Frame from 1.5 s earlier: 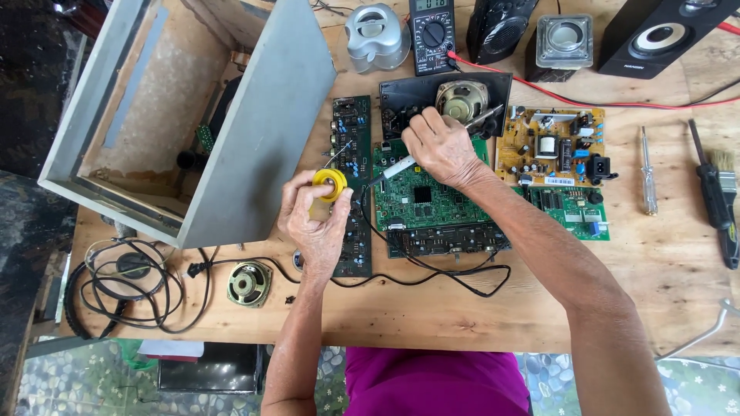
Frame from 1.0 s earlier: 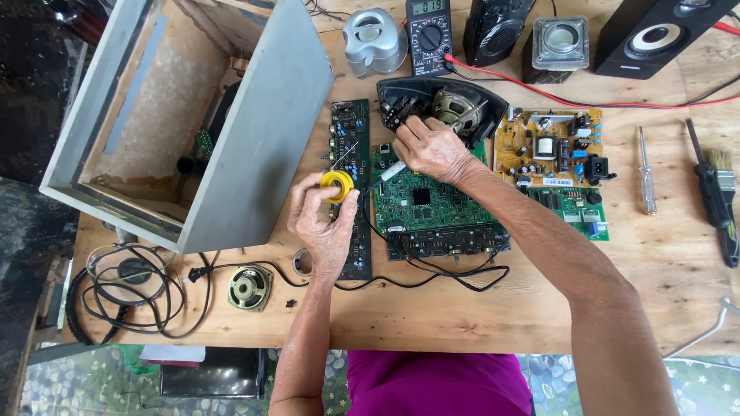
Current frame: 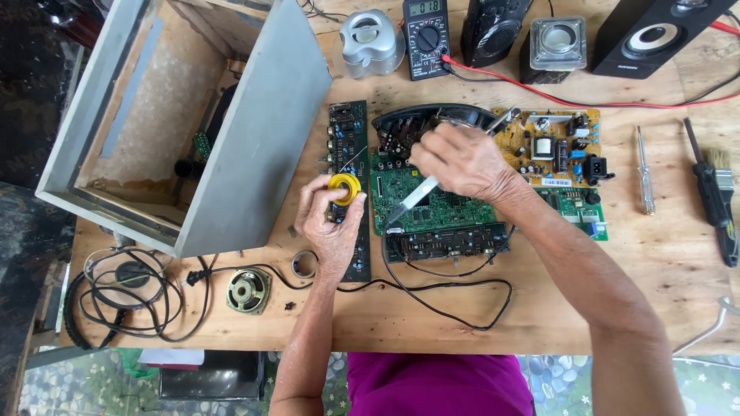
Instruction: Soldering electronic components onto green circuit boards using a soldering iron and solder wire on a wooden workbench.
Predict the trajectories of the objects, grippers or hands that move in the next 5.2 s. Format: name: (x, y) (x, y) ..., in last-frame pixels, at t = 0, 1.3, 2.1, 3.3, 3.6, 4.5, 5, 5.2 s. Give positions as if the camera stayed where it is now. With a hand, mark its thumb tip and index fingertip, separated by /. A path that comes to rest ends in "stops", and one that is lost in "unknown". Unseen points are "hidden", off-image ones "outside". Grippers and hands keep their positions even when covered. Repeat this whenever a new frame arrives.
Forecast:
soldering iron with white handle: (430, 184) (543, 120) (486, 119) (471, 69) (472, 65) (495, 97) (463, 116) (450, 119)
yellow solder wire spool: (343, 188) (365, 176) (363, 177) (357, 176) (358, 176) (357, 144) stops
black panel with speaker driver: (435, 124) (434, 125) (435, 126) (428, 109) stops
left hand: (362, 191)/(347, 191) (380, 179)/(368, 182) (380, 178)/(366, 184) (373, 179)/(361, 183) (375, 179)/(361, 184) (376, 150)/(362, 152) stops
right hand: (415, 158)/(424, 153) (494, 110)/(495, 103) (491, 128)/(496, 107) (475, 84)/(472, 68) (473, 79)/(472, 68) (447, 100)/(456, 87) (422, 116)/(429, 101) (416, 122)/(421, 106)

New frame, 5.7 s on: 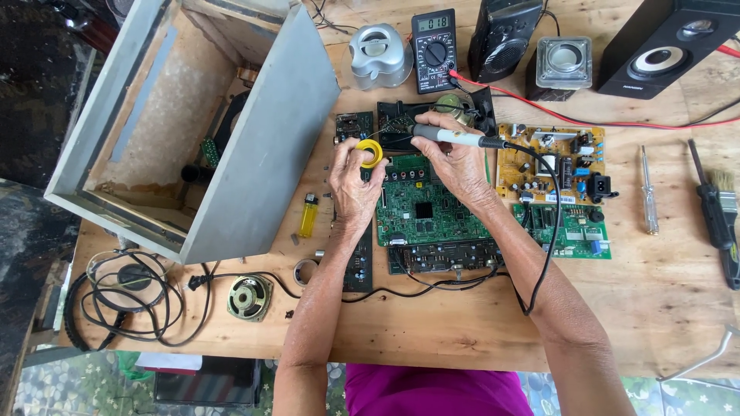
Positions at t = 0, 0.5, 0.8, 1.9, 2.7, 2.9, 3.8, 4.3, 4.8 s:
soldering iron with white handle: (443, 135) (440, 136) (442, 134) (513, 202) (523, 223) (514, 226) (506, 228) stops
yellow solder wire spool: (368, 154) (366, 156) (366, 155) (389, 212) (399, 245) (391, 239) (404, 248) stops
left hand: (385, 157)/(371, 161) (383, 159)/(369, 163) (382, 160)/(369, 163) (402, 219)/(391, 217) (413, 256)/(403, 236) (404, 250)/(395, 232) (415, 259)/(408, 239) stops
right hand: (414, 136)/(419, 118) (412, 138)/(416, 120) (412, 135)/(416, 117) (464, 198)/(472, 180) (475, 218)/(473, 215) (470, 224)/(470, 220) stops

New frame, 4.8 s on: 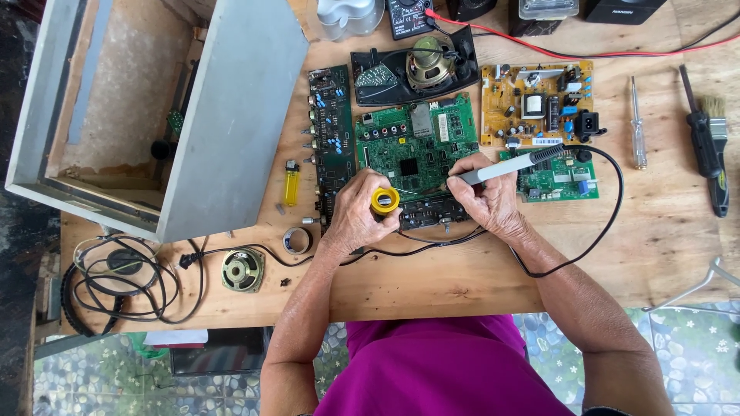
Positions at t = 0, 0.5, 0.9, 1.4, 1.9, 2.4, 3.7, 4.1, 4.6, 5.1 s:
soldering iron with white handle: (491, 171) (494, 170) (493, 170) (498, 168) (481, 182) (475, 183) (480, 179) stops
yellow solder wire spool: (384, 201) (383, 200) (383, 200) (362, 190) (359, 200) (362, 199) stops
left hand: (396, 210)/(387, 191) (396, 209)/(386, 190) (396, 209)/(386, 189) (376, 201)/(366, 183) (367, 214)/(365, 189) (372, 212)/(369, 184) (377, 212)/(375, 184) (379, 213)/(376, 186) (376, 216)/(376, 188) (374, 217)/(376, 189)
right hand: (449, 176)/(448, 171) (451, 173)/(449, 170) (452, 171)/(448, 169) (453, 170)/(450, 165) (435, 191)/(434, 183) (431, 192)/(432, 181) (435, 186)/(436, 178) stops

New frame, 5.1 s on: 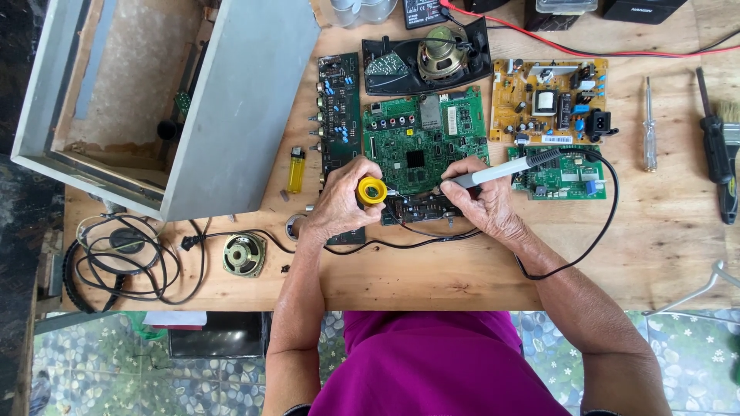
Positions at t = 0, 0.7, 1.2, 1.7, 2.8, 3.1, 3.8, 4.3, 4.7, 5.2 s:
soldering iron with white handle: (487, 174) (487, 174) (486, 176) (486, 174) (489, 173) (488, 171) (413, 107) (406, 110) (406, 112) (407, 116)
yellow solder wire spool: (371, 191) (371, 189) (373, 190) (372, 189) (322, 160) (315, 157) (329, 153) (332, 152) stops
left hand: (377, 207)/(381, 179) (378, 206)/(380, 177) (379, 205)/(381, 176) (379, 206)/(381, 176) (341, 169)/(323, 149) (332, 162)/(312, 142) (341, 158)/(327, 138) (342, 157)/(331, 138) stops
right hand: (442, 181)/(442, 172) (442, 179)/(442, 172) (442, 180)/(441, 172) (443, 179)/(441, 171) (445, 177)/(443, 169) (443, 174)/(441, 166) (376, 116)/(378, 110) (372, 121)/(374, 110) stops

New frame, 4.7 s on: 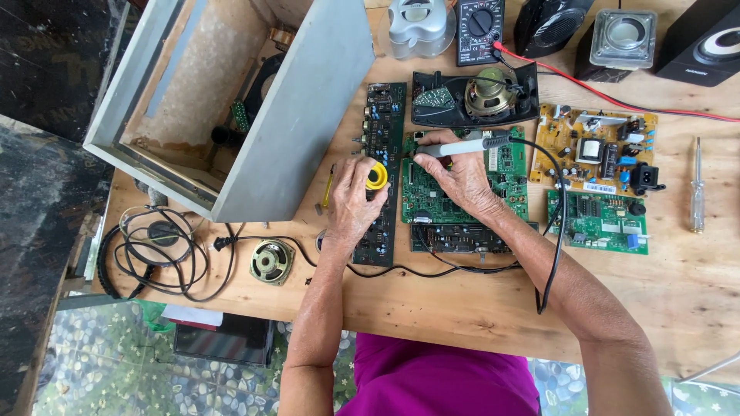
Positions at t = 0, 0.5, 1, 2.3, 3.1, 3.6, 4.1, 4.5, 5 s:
soldering iron with white handle: (452, 148) (452, 152) (454, 167) (452, 174) (446, 178) stops
right hand: (416, 154)/(420, 141) (415, 156)/(418, 144) (421, 160)/(421, 150) (421, 158)/(421, 158) (413, 165)/(411, 160) (414, 163)/(412, 159) stops

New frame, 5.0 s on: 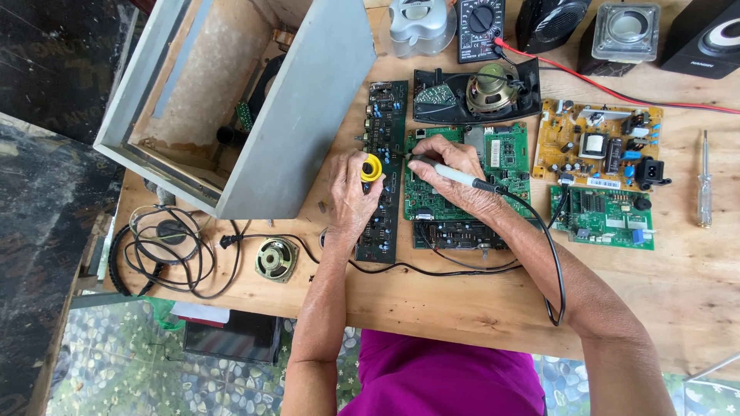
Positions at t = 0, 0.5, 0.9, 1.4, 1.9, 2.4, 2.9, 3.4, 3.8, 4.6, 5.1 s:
soldering iron with white handle: (445, 171) (445, 173) (463, 166) (482, 156) (490, 154) (455, 175) (442, 186) stops
yellow solder wire spool: (369, 169) (368, 170) (359, 171) (366, 168) (366, 167) (347, 223) (360, 236) (360, 235) (362, 230) (356, 229) (353, 230)
left hand: (380, 173)/(366, 156) (379, 174)/(365, 156) (378, 178)/(358, 162) (382, 179)/(371, 170) (376, 177)/(366, 164) (362, 227)/(345, 216) (371, 242)/(354, 225) (369, 239)/(353, 224) (372, 234)/(354, 220) (367, 233)/(349, 220) (365, 234)/(347, 221)
right hand: (414, 159)/(415, 151) (414, 160)/(415, 153) (423, 166)/(427, 144) (437, 160)/(443, 141) (436, 163)/(442, 145) (409, 186)/(413, 177) (403, 199)/(407, 188) (405, 200)/(410, 192) (400, 200)/(403, 190) (401, 198)/(403, 183) (402, 197)/(403, 182)

